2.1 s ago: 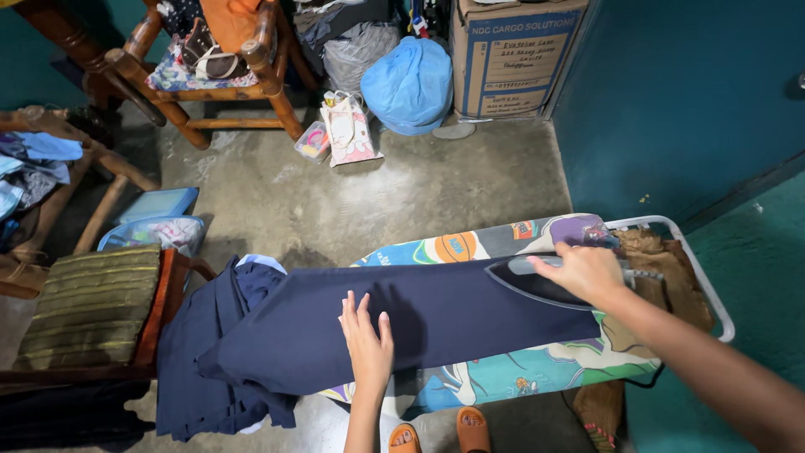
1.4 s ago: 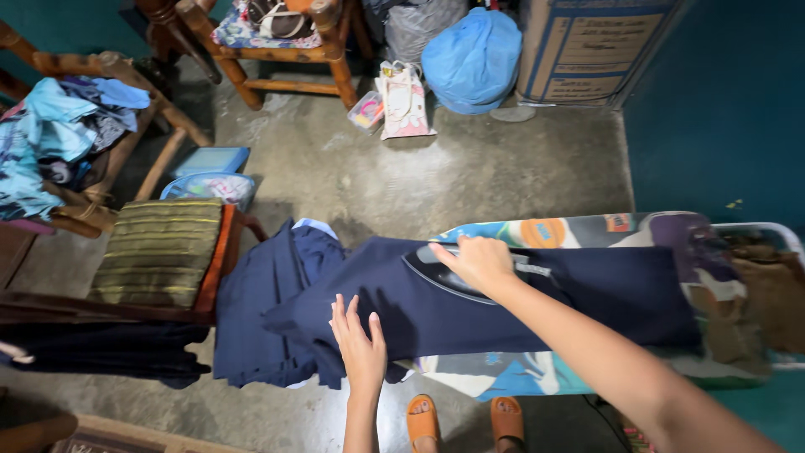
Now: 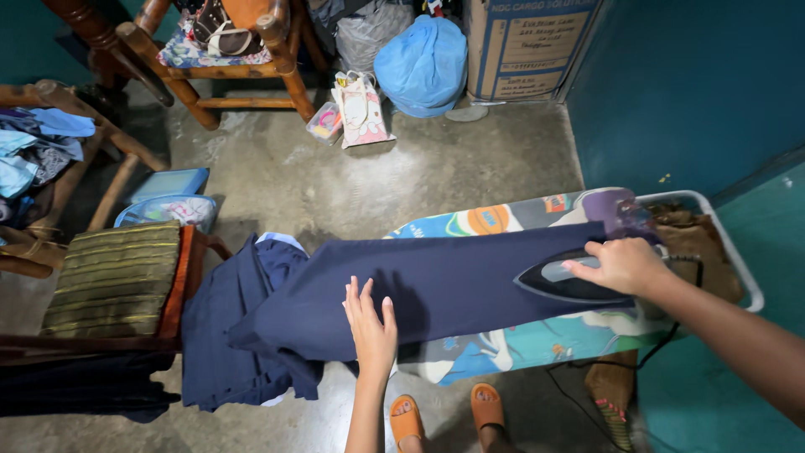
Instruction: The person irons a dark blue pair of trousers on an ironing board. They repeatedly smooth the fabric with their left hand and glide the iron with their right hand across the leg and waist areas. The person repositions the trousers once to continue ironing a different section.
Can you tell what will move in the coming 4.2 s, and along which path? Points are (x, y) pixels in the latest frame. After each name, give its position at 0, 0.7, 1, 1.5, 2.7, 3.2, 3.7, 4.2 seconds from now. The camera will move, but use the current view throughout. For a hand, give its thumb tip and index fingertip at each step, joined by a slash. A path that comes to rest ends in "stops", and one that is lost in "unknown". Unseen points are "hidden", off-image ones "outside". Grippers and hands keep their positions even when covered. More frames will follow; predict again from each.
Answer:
black and grey clothes iron: (581, 279) (513, 290) (549, 263) (632, 278) (730, 235) (696, 251) stops
dark blue trousers: (409, 292) (409, 292) (409, 292) (409, 292) (409, 292) (409, 292) (409, 292) (436, 285)
left hand: (386, 300)/(370, 281) (422, 281)/(406, 266) (440, 274)/(422, 258) (480, 271)/(466, 255) (488, 282)/(474, 264) (459, 291)/(446, 273) (349, 329)/(340, 308) (274, 357)/(268, 336)
right hand: (570, 268)/(597, 258) (466, 284)/(495, 273) (507, 251)/(538, 250) (612, 273)/(630, 263) (726, 203)/(750, 215) (666, 225)/(690, 210) (400, 328)/(408, 344) (321, 356)/(345, 343)

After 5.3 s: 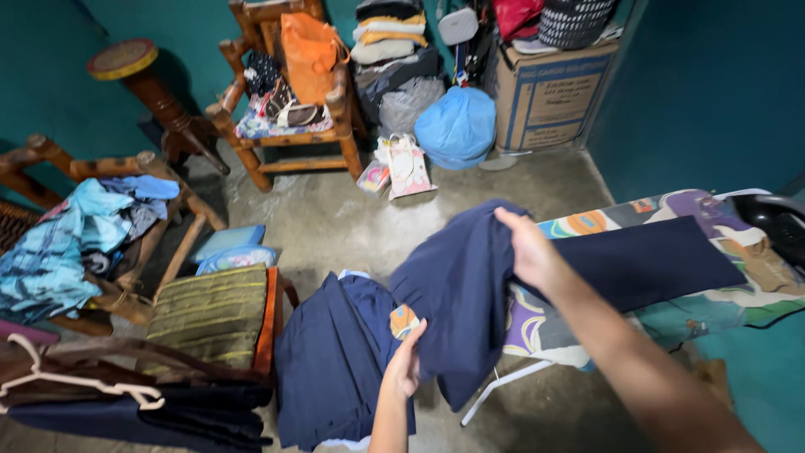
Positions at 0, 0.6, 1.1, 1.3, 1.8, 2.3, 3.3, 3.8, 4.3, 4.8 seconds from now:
dark blue trousers: (491, 287) (542, 276) (545, 293) (553, 291) (543, 253) (553, 280) (557, 287) (578, 295) (597, 294) (601, 289)
left hand: (420, 323)/(428, 327) (446, 319)/(445, 329) (445, 251)/(442, 238) (484, 244)/(488, 233) (457, 253)/(465, 242) (449, 255)/(455, 249) (423, 260)/(418, 257) (481, 321)/(439, 308) (470, 280)/(455, 295) (474, 275)/(468, 293)
right hand: (499, 213)/(487, 217) (547, 192)/(538, 195) (598, 233)/(609, 253) (592, 258)/(589, 239) (619, 115)/(619, 117) (586, 254)/(592, 259) (654, 269)/(654, 264) (662, 257)/(655, 224) (553, 342)/(536, 325) (573, 322)/(562, 304)

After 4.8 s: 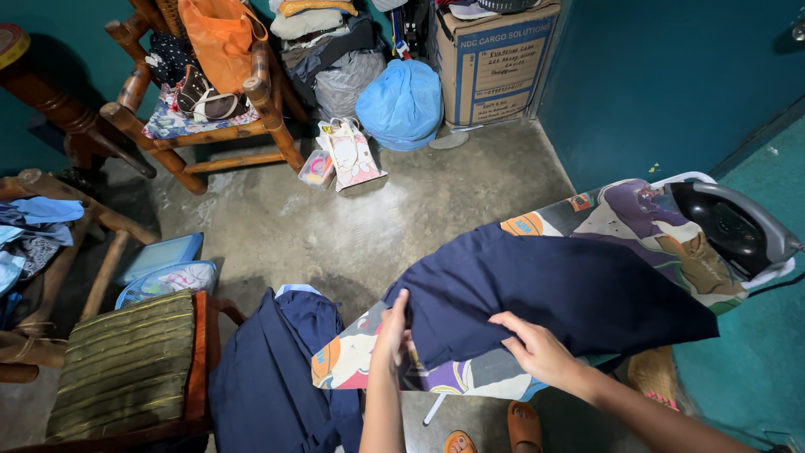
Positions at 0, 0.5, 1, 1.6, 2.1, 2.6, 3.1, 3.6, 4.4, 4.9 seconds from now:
black and grey clothes iron: (735, 229) (735, 229) (735, 229) (735, 229) (735, 229) (735, 229) (735, 229) (735, 229) (735, 229) (700, 216)
dark blue trousers: (535, 297) (537, 303) (516, 312) (529, 310) (539, 310) (561, 301) (563, 296) (557, 292) (519, 297) (516, 301)
left hand: (406, 293)/(405, 309) (402, 319)/(391, 299) (391, 315)/(364, 286) (518, 260)/(492, 237) (515, 265)/(485, 243) (514, 267)/(484, 244) (631, 237)/(619, 211) (648, 224)/(642, 214) (636, 234)/(618, 222) (636, 232)/(611, 211)
right hand: (505, 340)/(494, 321) (501, 369)/(481, 356) (633, 275)/(626, 269) (616, 264)/(595, 259) (636, 258)/(639, 244) (684, 215)/(676, 223) (687, 222)/(688, 224) outside/(789, 237) (677, 295)/(680, 293) (708, 234)/(715, 218)

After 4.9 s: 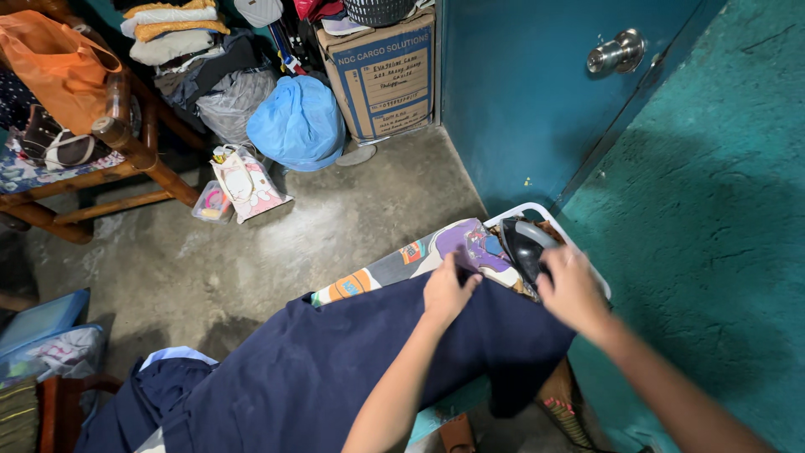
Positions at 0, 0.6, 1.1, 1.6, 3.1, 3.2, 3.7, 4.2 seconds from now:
black and grey clothes iron: (538, 254) (621, 259) (448, 389) (281, 449) outside outside (252, 409) (235, 444)
dark blue trousers: (358, 367) (379, 352) stops
left hand: (478, 277)/(455, 254) (396, 321)/(388, 307) (257, 401)/(226, 391) (201, 439)/(200, 452) (195, 440)/(201, 449) (195, 441)/(201, 450) (203, 430)/(209, 441) (193, 404)/(196, 417)
right hand: (540, 278)/(546, 259) (608, 247)/(635, 229) (428, 367)/(454, 354) (261, 443)/(299, 418) outside/(313, 431) outside/(296, 423) (230, 403)/(275, 375) (224, 416)/(256, 417)

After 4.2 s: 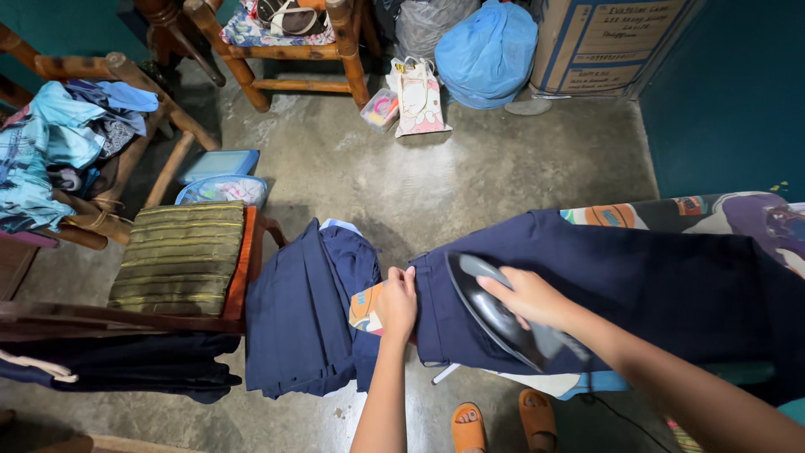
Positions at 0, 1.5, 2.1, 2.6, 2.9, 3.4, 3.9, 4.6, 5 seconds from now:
black and grey clothes iron: (501, 310) (533, 277) (548, 267) (533, 308) (564, 340) (512, 292) (488, 321) (465, 307) (466, 320)
left hand: (411, 268)/(404, 281) (414, 265)/(407, 278) (413, 264)/(407, 277) (411, 265)/(405, 279) (411, 265)/(406, 279) (424, 296)/(411, 305) (417, 300)/(412, 308) stops
right hand: (482, 283)/(497, 297) (513, 267)/(533, 253) (532, 265)/(554, 247) (512, 303)/(542, 298) (546, 346)/(573, 331) (489, 262)/(516, 272) (468, 284)/(477, 307) (445, 270)/(460, 289) (444, 285)/(460, 304)

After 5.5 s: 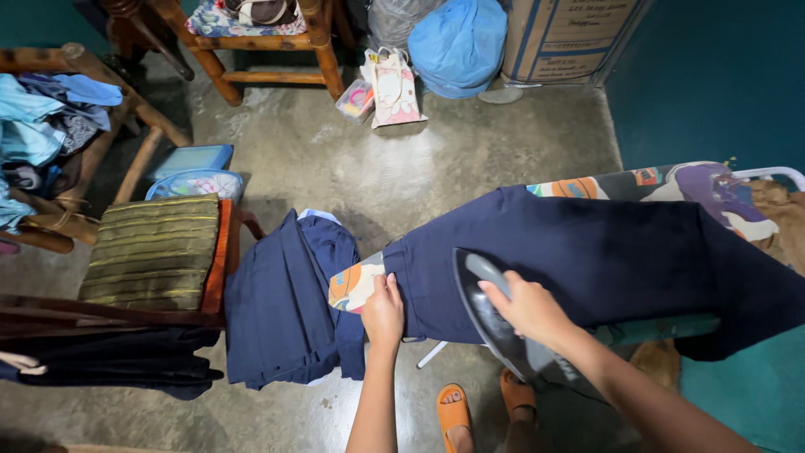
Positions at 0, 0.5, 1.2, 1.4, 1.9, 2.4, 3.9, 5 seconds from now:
black and grey clothes iron: (501, 312) (508, 292) (503, 294) (524, 336) (522, 278) (566, 290) (551, 231) (532, 236)
left hand: (393, 277)/(389, 288) (392, 278)/(388, 287) (392, 279)/(388, 289) (391, 279)/(388, 289) (389, 280)/(385, 290) (400, 275)/(390, 260) (499, 185)/(508, 176) (463, 195)/(474, 182)
right hand: (484, 286)/(503, 287) (492, 258)/(508, 273) (487, 258)/(505, 275) (505, 308)/(520, 323) (504, 249)/(524, 253) (567, 254)/(564, 271) (552, 202)/(551, 222) (533, 205)/(530, 226)

